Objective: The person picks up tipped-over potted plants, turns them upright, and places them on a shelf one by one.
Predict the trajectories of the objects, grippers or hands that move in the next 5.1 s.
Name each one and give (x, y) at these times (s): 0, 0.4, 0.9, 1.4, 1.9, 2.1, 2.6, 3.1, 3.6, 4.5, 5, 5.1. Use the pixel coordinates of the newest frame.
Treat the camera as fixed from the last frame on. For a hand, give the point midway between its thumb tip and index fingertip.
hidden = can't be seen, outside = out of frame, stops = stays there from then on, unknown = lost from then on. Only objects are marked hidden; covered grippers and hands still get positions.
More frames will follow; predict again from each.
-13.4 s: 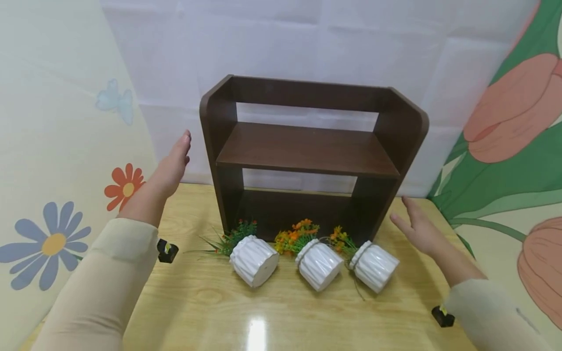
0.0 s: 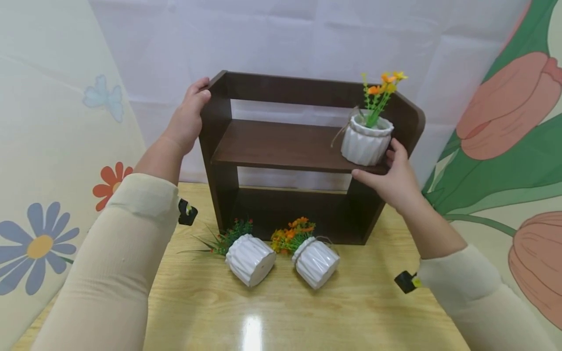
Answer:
white ribbed pot with bushy yellow and orange flowers: (314, 262) (314, 262) (314, 262) (314, 262) (314, 262) (314, 262) (311, 262) (311, 262) (313, 261) (320, 263) (325, 265) (326, 265)
right hand: (366, 154) (358, 169) (337, 195) (314, 223) (302, 240) (299, 244) (296, 250) (296, 253) (298, 253) (311, 256) (316, 259) (317, 259)

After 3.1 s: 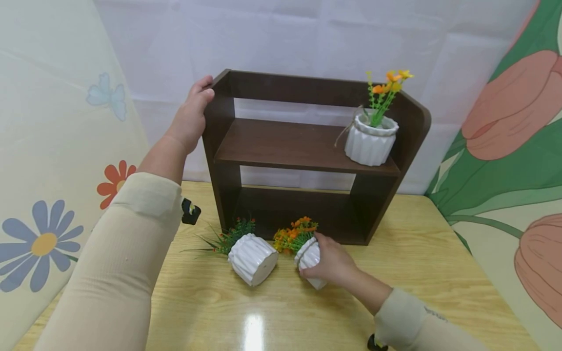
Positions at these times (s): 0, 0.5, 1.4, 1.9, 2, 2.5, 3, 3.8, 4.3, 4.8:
white ribbed pot with bushy yellow and orange flowers: (314, 262) (316, 262) (324, 263) (328, 265) (329, 265) (335, 268) (337, 270) (330, 268) stops
right hand: (299, 253) (301, 253) (314, 256) (319, 259) (320, 259) (328, 262) (330, 264) (325, 264) stops

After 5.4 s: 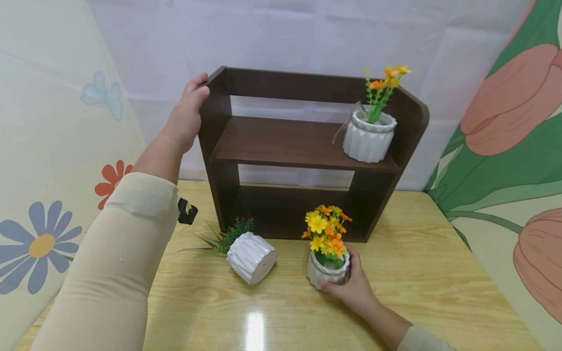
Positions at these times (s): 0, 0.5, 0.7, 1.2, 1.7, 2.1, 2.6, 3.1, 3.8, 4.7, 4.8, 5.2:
white ribbed pot with bushy yellow and orange flowers: (328, 265) (327, 255) (327, 250) (326, 235) (322, 221) (324, 199) (321, 173) (316, 148) (311, 130) stops
right hand: (321, 262) (321, 251) (321, 246) (321, 233) (315, 218) (317, 195) (313, 167) (309, 142) (303, 122) stops

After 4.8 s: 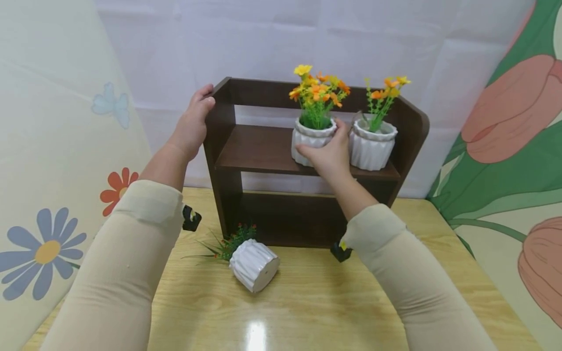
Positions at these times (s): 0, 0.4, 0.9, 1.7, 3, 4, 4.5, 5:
right hand: (307, 131) (307, 131) (312, 133) (309, 155) (274, 196) (245, 231) (238, 241) (235, 247)

